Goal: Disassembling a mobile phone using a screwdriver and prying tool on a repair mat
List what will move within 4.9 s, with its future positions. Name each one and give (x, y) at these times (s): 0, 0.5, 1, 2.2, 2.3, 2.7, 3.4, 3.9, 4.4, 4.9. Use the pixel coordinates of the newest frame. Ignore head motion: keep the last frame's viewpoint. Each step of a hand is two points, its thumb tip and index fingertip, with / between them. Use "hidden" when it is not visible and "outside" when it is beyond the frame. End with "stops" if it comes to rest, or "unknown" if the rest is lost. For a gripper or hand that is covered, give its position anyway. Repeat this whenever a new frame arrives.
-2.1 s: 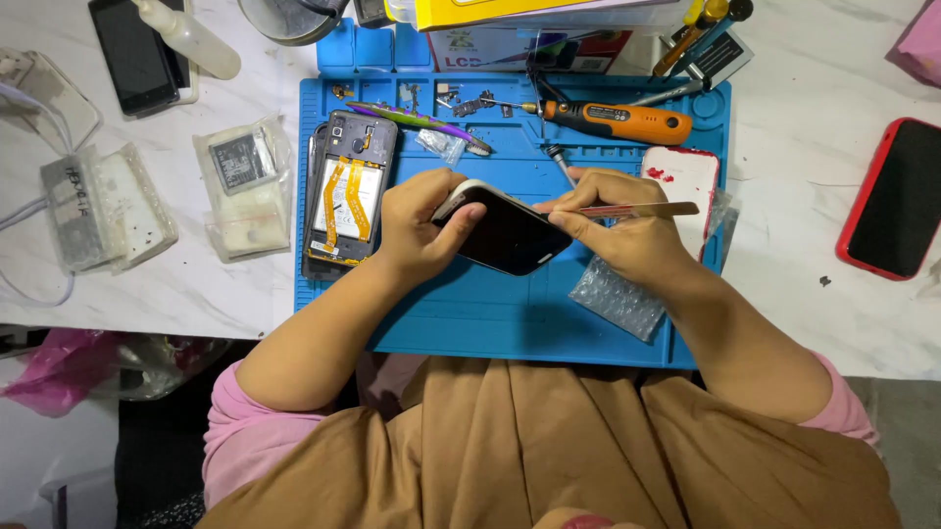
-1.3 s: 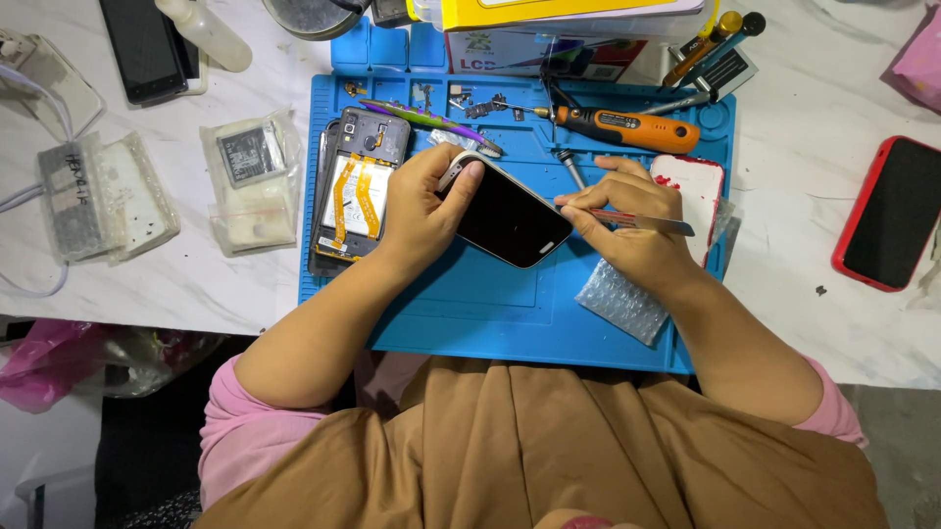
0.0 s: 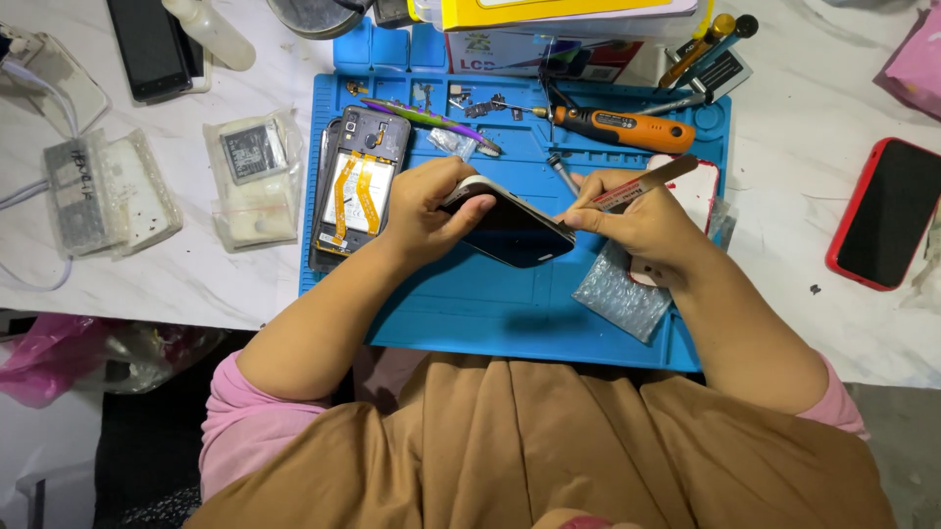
white-framed smartphone with black screen: (509, 225) (500, 211) (467, 225) (517, 263) (518, 265) (512, 270) (507, 266) (499, 278) (519, 240) (512, 252)
flat metal prying tool with red label: (629, 190) (622, 279) (640, 281) (596, 271) (587, 276) (632, 233) (629, 220) (625, 255) (653, 215) (669, 222)
left hand: (493, 195)/(480, 191) (489, 193)/(464, 167) (453, 147)/(442, 167) (514, 245)/(501, 234) (519, 255)/(506, 237) (524, 262)/(511, 240) (478, 189)/(508, 210) (474, 186)/(504, 228) (489, 198)/(521, 178) (468, 239)/(552, 271)
right hand: (560, 215)/(573, 219) (562, 233)/(563, 236) (574, 245)/(594, 247) (557, 226)/(564, 238) (555, 225)/(556, 237) (584, 205)/(596, 203) (560, 221)/(569, 219) (553, 260)/(559, 256) (596, 192)/(598, 192) (597, 225)/(603, 215)

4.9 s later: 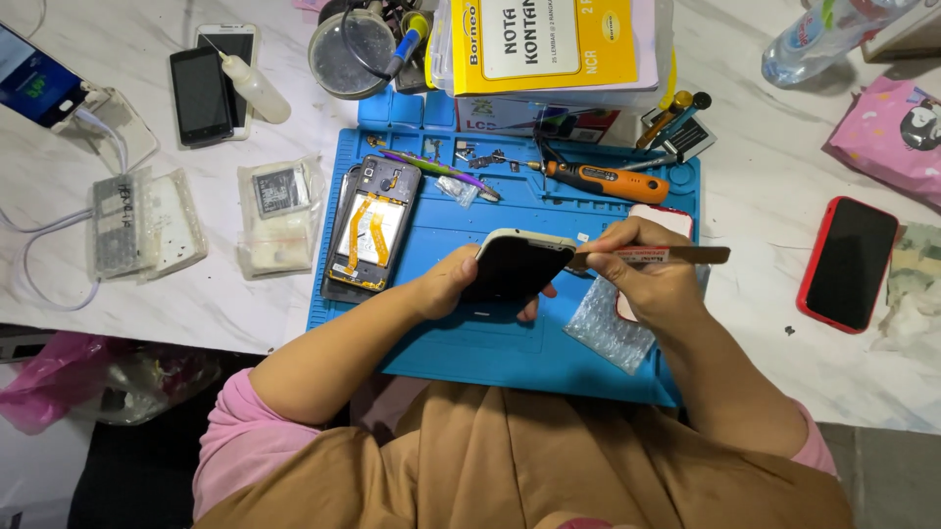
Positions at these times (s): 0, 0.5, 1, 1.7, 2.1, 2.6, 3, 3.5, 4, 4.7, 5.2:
white-framed smartphone with black screen: (513, 273) (520, 281) (513, 259) (522, 271) (528, 273) (531, 276) (524, 278) (525, 282) (528, 287) stops
flat metal prying tool with red label: (651, 256) (638, 244) (657, 276) (643, 301) (605, 323) (615, 318) (641, 259) (677, 254) (649, 271) (643, 234) (629, 339)
left hand: (476, 258)/(549, 294) (479, 259)/(558, 295) (473, 249)/(546, 274) (489, 272)/(554, 266) (498, 282)/(551, 291) (507, 279)/(541, 301) (503, 268)/(538, 300) (499, 264)/(557, 288) (503, 268)/(562, 290) (512, 281)/(545, 313) (504, 274)/(554, 301)
right hand: (589, 257)/(594, 249) (583, 259)/(590, 258) (593, 243)/(602, 240) (593, 261)/(592, 253) (585, 268)/(572, 265) (581, 260)/(578, 259) (582, 245)/(589, 244) (606, 247)/(608, 242) (590, 256)/(598, 252) (592, 251)/(593, 255) (576, 299)/(577, 290)

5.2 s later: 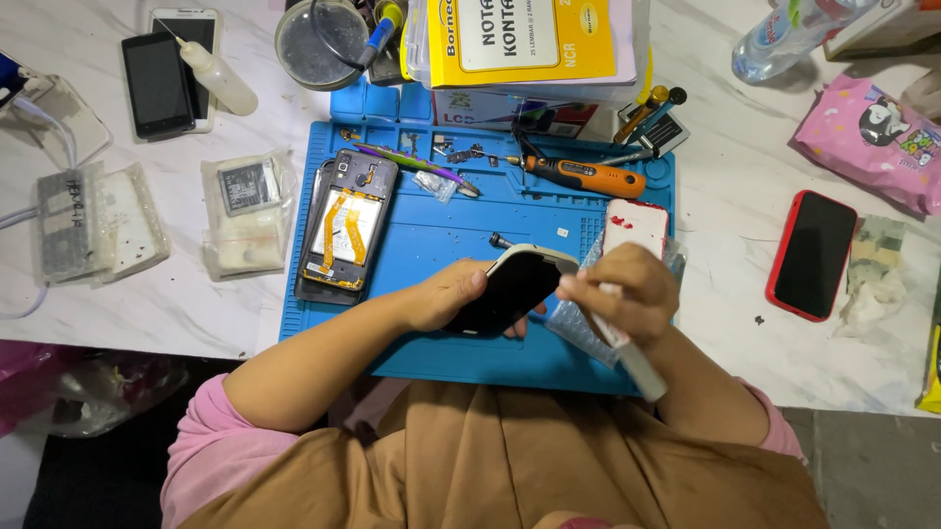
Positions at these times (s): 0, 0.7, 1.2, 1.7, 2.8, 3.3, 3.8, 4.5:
white-framed smartphone with black screen: (510, 291) (513, 289) (522, 287) (524, 278) (522, 281) (523, 290) (519, 290) (523, 280)
flat metal prying tool with red label: (613, 335) (615, 318) (618, 320) (598, 342) (628, 291) (587, 344) (609, 340) (586, 352)
left hand: (487, 272)/(538, 298) (493, 277)/(546, 285) (494, 292)/(551, 272) (492, 289)/(544, 259) (495, 285)/(548, 264) (497, 300)/(553, 276) (489, 295)/(546, 287) (494, 296)/(547, 263)
right hand: (559, 296)/(560, 287) (561, 286)/(566, 286) (566, 283)/(571, 283) (562, 294)/(559, 300) (580, 281)/(588, 279) (553, 291)/(549, 293) (561, 298)/(564, 295) (553, 302)/(551, 303)

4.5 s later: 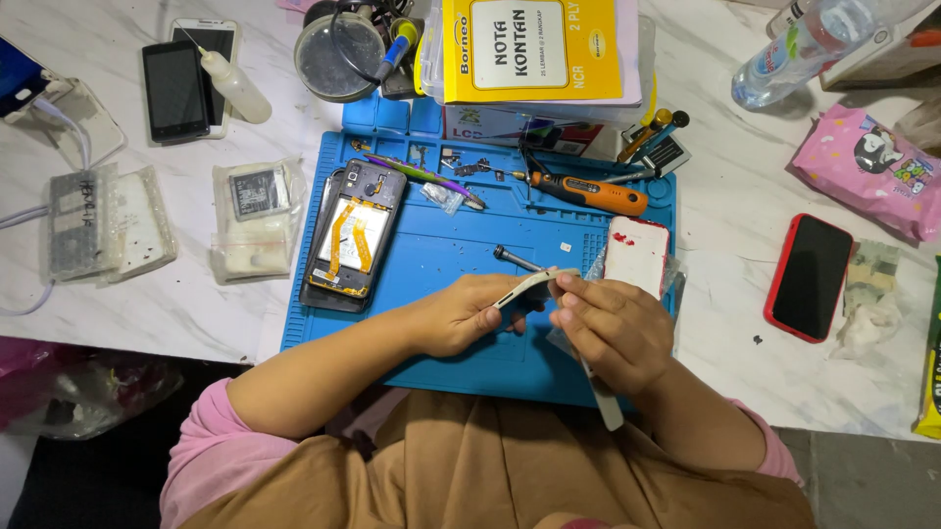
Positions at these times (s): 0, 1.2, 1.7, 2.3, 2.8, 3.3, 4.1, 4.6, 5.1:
white-framed smartphone with black screen: (526, 291) (525, 296) (524, 295) (524, 295) (524, 304) (516, 308) (482, 241) (493, 271) (507, 296)
flat metal prying tool with red label: (588, 363) (628, 277) (622, 330) (594, 354) (619, 299) (649, 279) (610, 268) (608, 274) (589, 330)
left hand: (498, 306)/(550, 276) (502, 310)/(554, 277) (499, 312)/(553, 276) (496, 304)/(550, 279) (501, 305)/(537, 323) (495, 298)/(551, 316) (472, 281)/(472, 180) (492, 320)/(481, 217) (507, 352)/(505, 270)
right hand: (556, 313)/(555, 314) (572, 282)/(577, 285) (567, 308)/(572, 308) (556, 308)/(556, 310) (562, 282)/(565, 286) (594, 270)/(598, 271) (559, 263)/(568, 255) (557, 269)/(566, 261) (534, 335)/(541, 321)

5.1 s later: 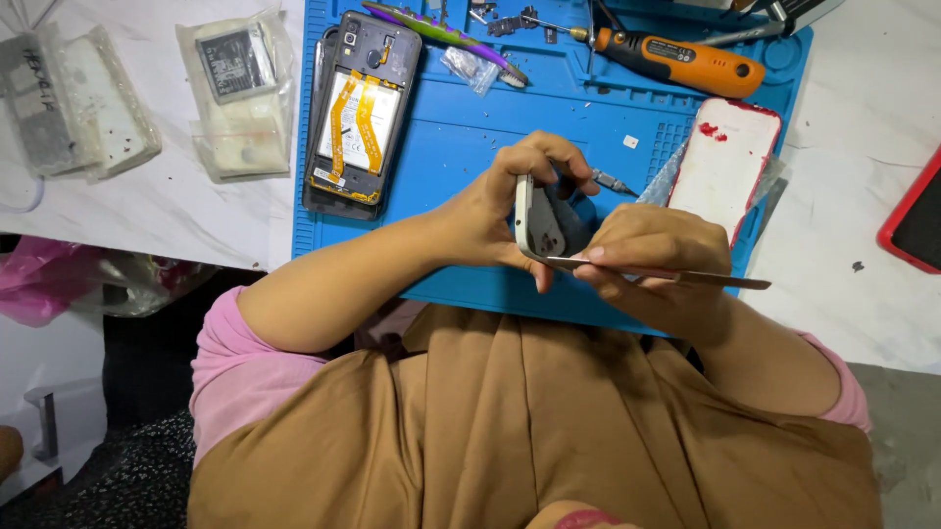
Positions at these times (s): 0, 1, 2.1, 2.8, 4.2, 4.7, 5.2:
white-framed smartphone with black screen: (551, 220) (556, 239) (557, 216) (564, 228) (561, 210) (559, 211) (555, 215)
flat metal prying tool with red label: (659, 273) (648, 305) (660, 217) (664, 241) (661, 219) (669, 215) (637, 314)
left hand: (546, 289)/(552, 185) (551, 302)/(550, 215) (582, 263)/(544, 166) (565, 268)/(539, 169) (564, 256)/(539, 157) (562, 257)/(539, 160) (564, 266)/(539, 168)
right hand: (582, 270)/(594, 257) (573, 289)/(567, 286) (587, 227)/(587, 212) (588, 246)/(593, 236) (593, 243)/(592, 231) (596, 228)/(596, 220) (584, 257)/(575, 256)

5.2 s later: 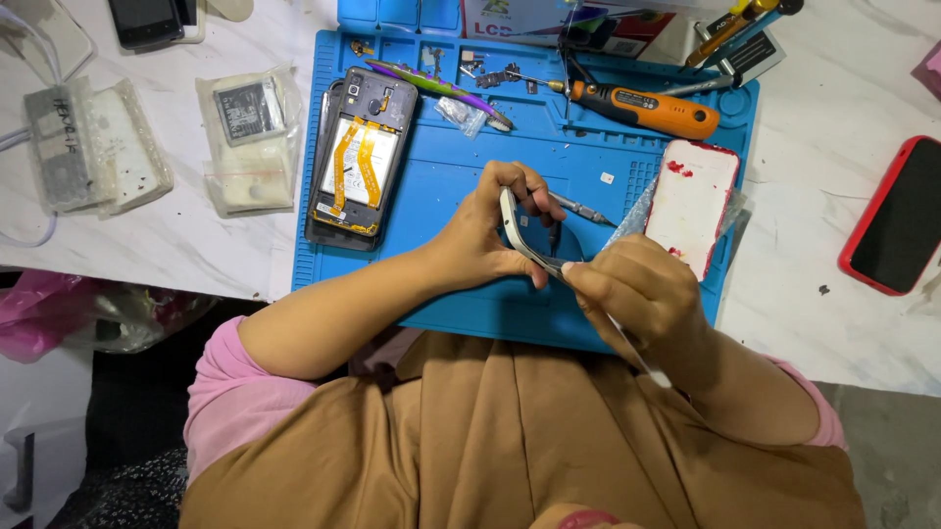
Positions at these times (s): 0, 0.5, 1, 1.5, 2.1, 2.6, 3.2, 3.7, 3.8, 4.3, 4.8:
white-framed smartphone with black screen: (540, 240) (539, 226) (542, 229) (542, 228) (542, 229) (528, 213) (531, 222) (532, 223) (531, 219) (530, 218) (522, 200)
flat metal prying tool with red label: (617, 328) (613, 270) (646, 242) (645, 237) (643, 241) (591, 332) (630, 268) (639, 241) (638, 239) (622, 294) (587, 317)
left hand: (550, 286)/(524, 198) (552, 264)/(523, 183) (546, 267)/(521, 182) (545, 267)/(521, 180) (546, 271)/(522, 184) (543, 250)/(512, 173) (559, 252)/(518, 177) (555, 248)/(515, 176) (554, 239)/(514, 172) (552, 252)/(513, 174) (546, 217)/(505, 160)
right hand: (567, 276)/(559, 275) (564, 243)/(560, 235) (582, 253)/(581, 248) (585, 250)/(584, 245) (580, 259)/(580, 252) (579, 265)/(558, 266) (570, 258)/(567, 259) (572, 256)/(572, 256) (572, 253)/(571, 250) (570, 267)/(566, 268) (570, 252)/(562, 264)

